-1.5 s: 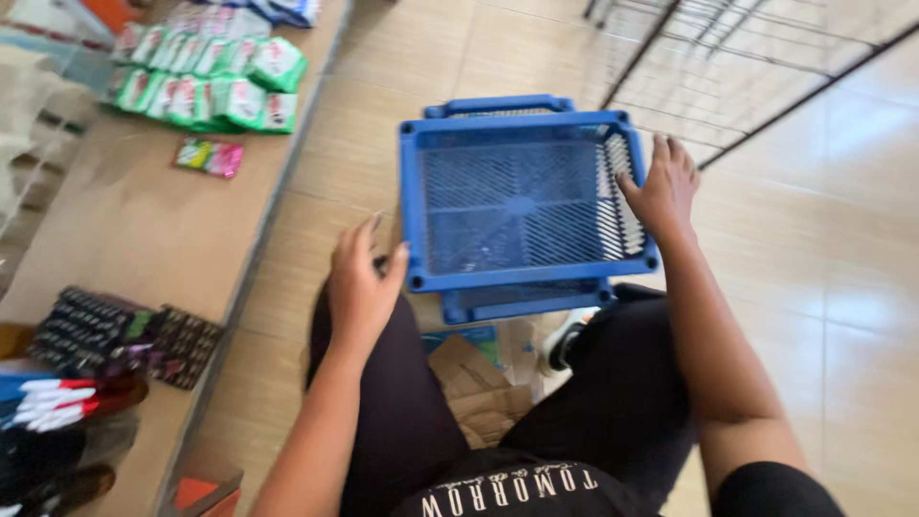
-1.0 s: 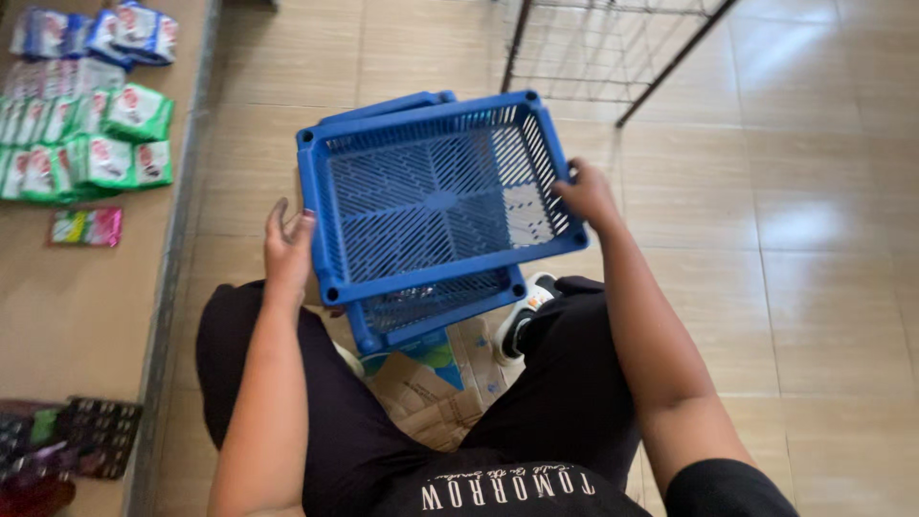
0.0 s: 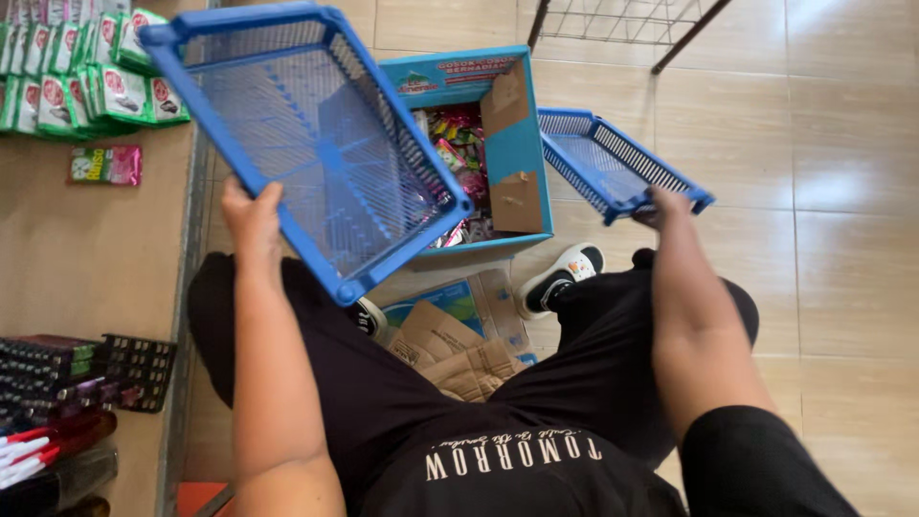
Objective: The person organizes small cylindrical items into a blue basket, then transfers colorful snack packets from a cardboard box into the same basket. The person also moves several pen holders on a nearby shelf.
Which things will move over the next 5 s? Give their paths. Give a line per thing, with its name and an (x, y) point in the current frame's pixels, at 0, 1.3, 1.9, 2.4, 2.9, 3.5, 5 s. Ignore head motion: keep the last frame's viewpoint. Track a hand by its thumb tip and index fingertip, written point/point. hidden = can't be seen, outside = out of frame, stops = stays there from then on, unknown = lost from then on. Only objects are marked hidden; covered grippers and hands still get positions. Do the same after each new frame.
blue plastic basket: (610, 165) (599, 135) stops
blue plastic basket: (316, 151) (323, 176) (333, 186) stops
bunch of pink and green sachets: hidden (458, 134) (403, 63) (374, 207) (374, 210) (375, 201) (380, 226)
bunch of pink and silver sachets: hidden hidden hidden hidden (468, 165) (485, 118) (330, 206)
white and purple sachet: hidden hidden (409, 13) (353, 124) (350, 134) (345, 123) (349, 139)
left hand: (278, 186)/(264, 169) (266, 222)/(235, 206) (275, 224)/(248, 211) (275, 231)/(248, 218) (264, 231)/(236, 213) (265, 226)/(240, 216) (266, 233)/(244, 225)
right hand: (643, 184)/(647, 188) (460, 159)/(452, 135) (434, 75)/(427, 8) (438, 113)/(437, 86) (437, 176)/(441, 169) (488, 109)/(497, 80) (467, 160)/(460, 113)

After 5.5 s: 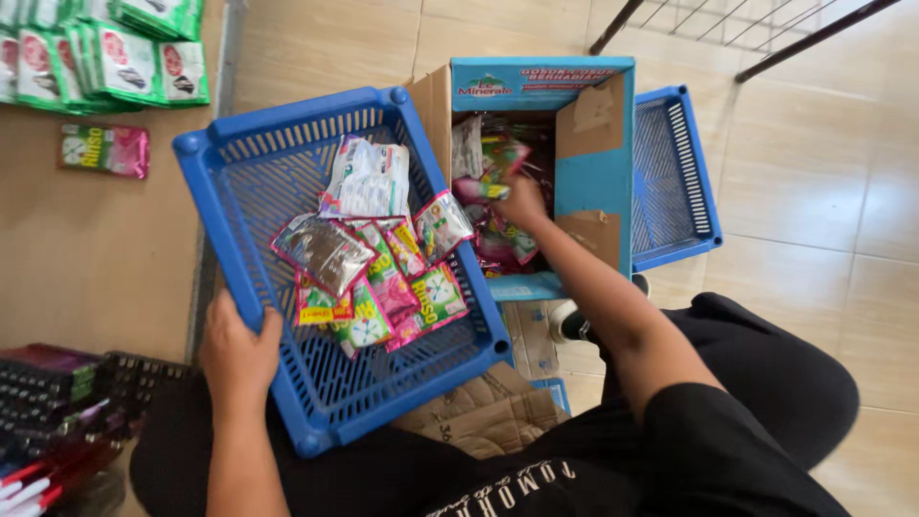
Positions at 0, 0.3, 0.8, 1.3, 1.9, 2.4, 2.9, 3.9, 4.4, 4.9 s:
blue plastic basket: (345, 266) (358, 254) (361, 269) (359, 254) (361, 251) (359, 249) (355, 250) (360, 251) (359, 246) (368, 251)
bunch of pink and green sachets: (491, 180) (542, 147) (325, 209) (346, 281) (359, 257) (366, 257) (365, 259) (366, 261) (367, 246) hidden
white and purple sachet: (368, 178) (377, 163) (385, 161) (394, 159) (401, 150) (596, 119) (662, 212) stops
bunch of pink and dark sachets: hidden hidden hidden hidden hidden hidden hidden (493, 180) (491, 163) (374, 314)
small purple and white sachet: hidden hidden hidden hidden hidden hidden hidden (490, 152) (487, 83) (383, 182)
left hand: (271, 307)/(240, 295) (281, 294)/(253, 284) (287, 288)/(254, 278) (283, 289)/(251, 276) (287, 294)/(259, 283) (286, 295)/(256, 282) (284, 294)/(256, 284) (285, 298)/(255, 281) (294, 286)/(262, 277) (307, 287)/(267, 272)
right hand: (494, 202)/(498, 181) (540, 155)/(536, 123) (354, 219)/(331, 144) (359, 328)/(346, 266) (418, 183)/(423, 166) (663, 119)/(675, 88) (498, 240)/(495, 178) (494, 190)/(499, 158) (505, 160)/(531, 81) (390, 316)/(367, 256)

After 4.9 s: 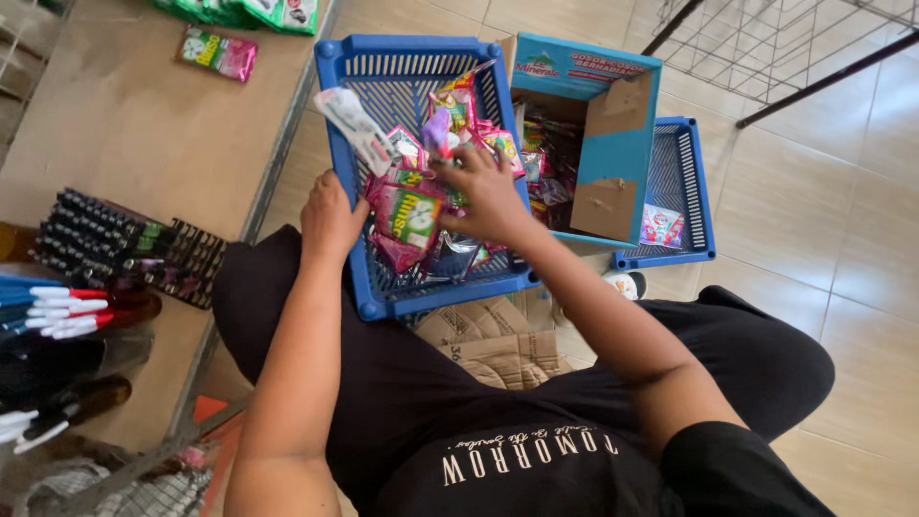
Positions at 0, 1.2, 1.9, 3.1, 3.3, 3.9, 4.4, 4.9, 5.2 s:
blue plastic basket: (422, 180) (420, 172) (421, 171) (413, 159) (414, 161) (427, 172) (421, 166) (416, 165) (404, 169)
small purple and white sachet: (438, 134) (682, 137) stops
narrow white sachet: (355, 129) (347, 111) (691, 171) stops
bunch of red and pink sachets: hidden hidden hidden (522, 211) (522, 204) (501, 75) (396, 154) (387, 170) (379, 179)
right hand: (440, 224)/(433, 167) (366, 169)/(355, 141) (676, 156)/(693, 135) (514, 207)/(504, 175) (508, 201)/(508, 187) (500, 95)/(501, 52) (557, 99)/(559, 84) (568, 172)/(575, 130) (566, 141)/(572, 101)

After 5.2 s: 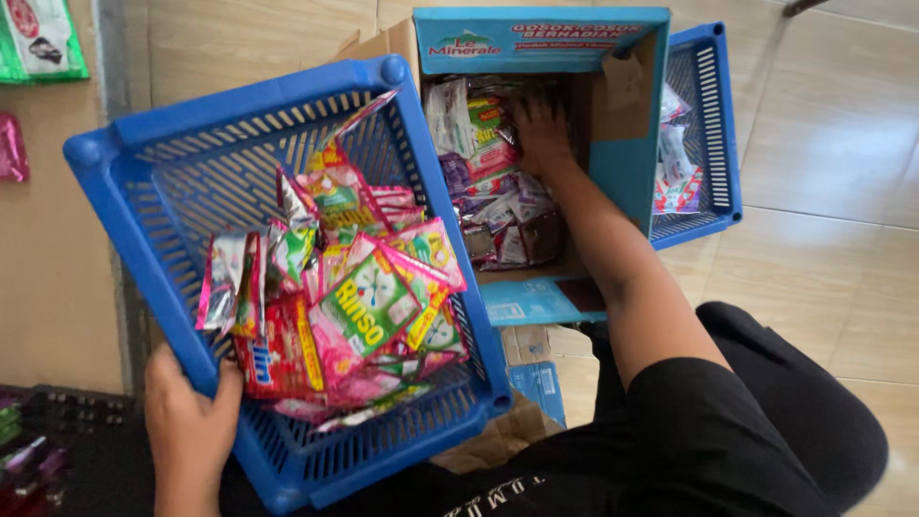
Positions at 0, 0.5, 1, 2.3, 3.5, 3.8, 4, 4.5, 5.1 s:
blue plastic basket: (299, 280) (298, 282) (313, 283) (306, 278) (278, 252) (279, 256) (283, 253) (284, 245) (313, 288)
bunch of pink and silver sachets: (528, 115) (534, 118) (492, 150) (302, 234) (273, 245) (274, 248) (271, 247) (279, 239) (293, 238)
bunch of silver and pink sachets: hidden hidden hidden hidden (455, 235) (456, 240) (458, 241) (461, 154) (476, 281)
left hand: (229, 363)/(190, 347) (232, 361)/(193, 347) (229, 348)/(189, 328) (234, 347)/(192, 338) (209, 363)/(166, 344) (212, 364)/(171, 344) (210, 361)/(168, 344) (211, 354)/(171, 339) (221, 355)/(183, 341)
right hand: (514, 143)/(512, 91) (526, 103)/(526, 96) (489, 151)/(485, 132) (517, 204)/(511, 183) (447, 245)/(435, 219) (449, 239)/(442, 212) (456, 247)/(448, 228) (478, 172)/(471, 142) (510, 281)/(486, 212)

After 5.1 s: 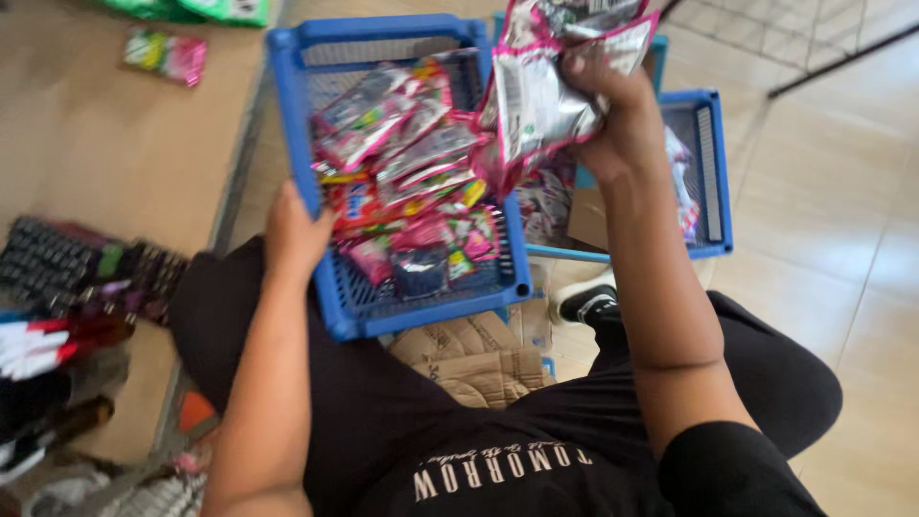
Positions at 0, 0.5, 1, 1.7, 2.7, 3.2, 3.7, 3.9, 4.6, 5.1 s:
blue plastic basket: (402, 175) (400, 172) (396, 162) (380, 166) (384, 152) (392, 162) (403, 168) (399, 164) (385, 157) (385, 156)
bunch of pink and silver sachets: (399, 132) (377, 108) (410, 117) (392, 160) (392, 135) (413, 118) (417, 121) (403, 103) (380, 145) (383, 137)
bunch of silver and pink sachets: (553, 86) (382, 210) (369, 201) (354, 234) (353, 217) (364, 208) hidden hidden hidden hidden
bunch of pink and green sachets: hidden hidden hidden (534, 103) (521, 193) (549, 94) (378, 207) (375, 241) (344, 266) (348, 264)
bunch of pink and white sachets: hidden hidden hidden hidden hidden hidden hidden hidden (513, 206) (534, 131)
left hand: (328, 206)/(305, 189) (329, 203)/(302, 185) (330, 198)/(307, 184) (325, 217)/(303, 200) (325, 210)/(304, 197) (332, 207)/(307, 192) (324, 187)/(321, 192) (348, 201)/(320, 191) (328, 219)/(297, 205) (331, 219)/(300, 206)
right hand: (575, 77)/(567, 43) (374, 182)/(394, 126) (554, 132)/(564, 105) (523, 110)/(528, 101) (491, 184)/(503, 169) (555, 133)/(563, 64) (373, 240)/(384, 141) (446, 165)/(448, 105) (518, 205)/(517, 194) (527, 162)/(526, 144)

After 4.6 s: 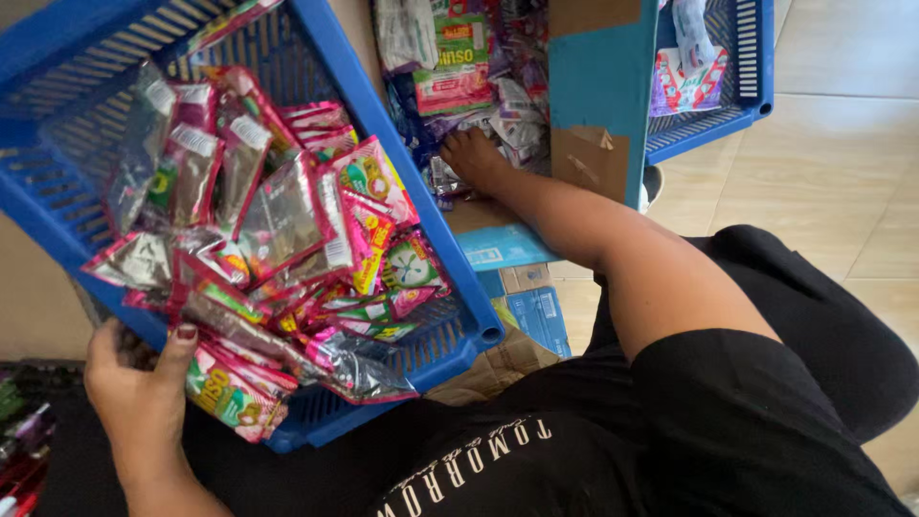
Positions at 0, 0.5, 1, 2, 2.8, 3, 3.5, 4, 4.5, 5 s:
blue plastic basket: (244, 194) (242, 195) (237, 195) (237, 190) (291, 222) (290, 230) (313, 209) (450, 184) (478, 199) (470, 209)
bunch of pink and green sachets: (241, 366) (245, 364) (239, 366) (242, 357) (282, 320) (290, 322) (323, 293) (450, 282) (471, 282) (476, 296)
bunch of pink and white sachets: (452, 165) (453, 61) (466, 174) (458, 155) (344, 141) (191, 165) (272, 124) (406, 101) (435, 120) (441, 131)
left hand: (190, 323)/(143, 309) (192, 325)/(146, 311) (190, 324)/(145, 312) (195, 320)/(151, 317) (188, 276)/(179, 281) (158, 269)/(174, 282) (185, 243)/(183, 263) (328, 210)/(347, 233) (378, 216)/(376, 241) (407, 264)/(354, 265)
right hand: (458, 161)/(453, 148) (454, 109)/(447, 81) (476, 204)/(468, 191) (462, 164)/(464, 158) (374, 132)/(347, 66) (175, 176)/(165, 97) (435, 118)/(446, 143) (591, 107)/(592, 111) (597, 125)/(601, 132) (579, 120)/(591, 96)

